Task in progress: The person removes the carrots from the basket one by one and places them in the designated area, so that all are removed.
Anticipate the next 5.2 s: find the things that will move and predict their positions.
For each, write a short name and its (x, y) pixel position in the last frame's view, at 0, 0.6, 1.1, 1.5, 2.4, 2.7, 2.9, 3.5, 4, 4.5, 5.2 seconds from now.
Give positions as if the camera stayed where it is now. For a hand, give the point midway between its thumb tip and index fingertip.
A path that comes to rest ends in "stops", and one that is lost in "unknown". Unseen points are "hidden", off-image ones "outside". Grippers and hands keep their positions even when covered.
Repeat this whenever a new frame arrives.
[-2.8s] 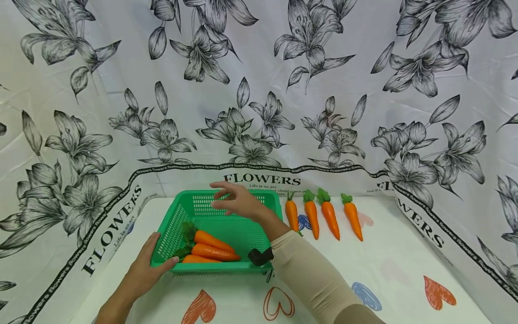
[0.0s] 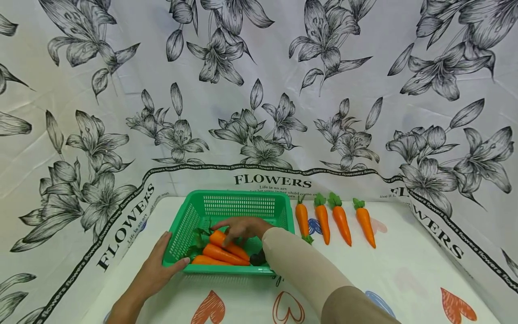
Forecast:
orange toy carrot with green leaves: (227, 244) (227, 242) (224, 235) (224, 225) (231, 214) (233, 213) (236, 214) (248, 216) (262, 222) (279, 228) (301, 237)
right hand: (210, 241) (211, 237) (209, 227) (209, 215) (218, 199) (221, 197) (223, 197) (237, 195) (251, 199) (270, 203) (295, 211)

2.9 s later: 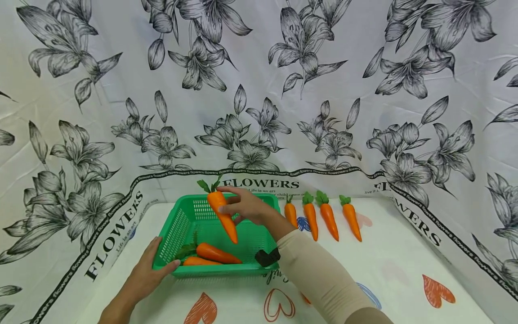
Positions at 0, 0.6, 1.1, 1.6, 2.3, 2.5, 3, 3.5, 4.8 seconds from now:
orange toy carrot with green leaves: (223, 215) (233, 216) (247, 220) (263, 224) (284, 232) (295, 234) (310, 236) (322, 240) (332, 252)
right hand: (211, 200) (223, 197) (237, 200) (255, 202) (279, 209) (290, 210) (306, 214) (319, 217) (327, 233)

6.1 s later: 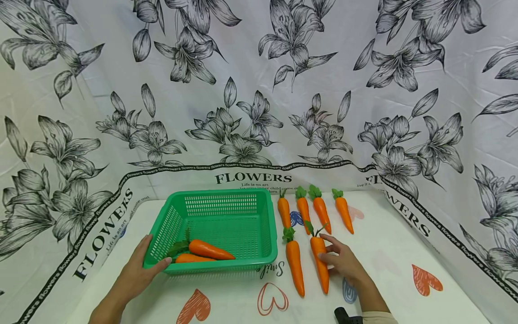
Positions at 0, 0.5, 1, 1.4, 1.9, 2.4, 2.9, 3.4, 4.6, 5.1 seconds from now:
right hand: (314, 246) (310, 250) (310, 252) (311, 250) (311, 250) (316, 243) (329, 222) (333, 214) (269, 188) (241, 192)

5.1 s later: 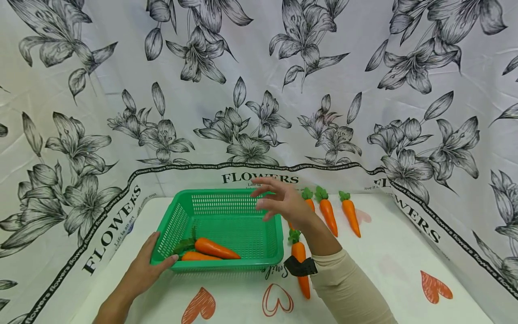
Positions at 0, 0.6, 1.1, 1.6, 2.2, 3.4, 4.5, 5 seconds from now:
right hand: (249, 192) (224, 200) (216, 205) (208, 210) (207, 222) (200, 243) (205, 249) (205, 238)

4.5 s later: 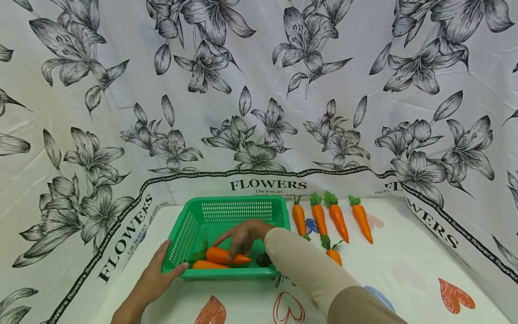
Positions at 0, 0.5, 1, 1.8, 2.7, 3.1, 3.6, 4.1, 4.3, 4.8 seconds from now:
orange toy carrot with green leaves: (227, 257) (225, 247) (222, 240) (218, 233) (228, 229) (235, 228) (246, 227) (252, 226) (255, 225) (264, 227)
right hand: (215, 256) (215, 245) (211, 238) (211, 227) (224, 218) (232, 218) (243, 216) (250, 214) (252, 214) (260, 214)

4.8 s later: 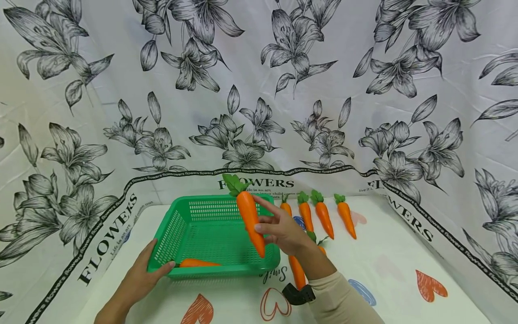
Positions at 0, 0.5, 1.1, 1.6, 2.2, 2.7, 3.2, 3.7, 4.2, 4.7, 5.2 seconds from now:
orange toy carrot with green leaves: (252, 222) (259, 224) (270, 228) (282, 231) (297, 234) (310, 236) (325, 239) (335, 243) (342, 246) (348, 249) (351, 255)
right hand: (248, 211) (256, 213) (268, 218) (279, 219) (296, 223) (309, 225) (325, 230) (336, 233) (343, 236) (348, 241) (350, 247)

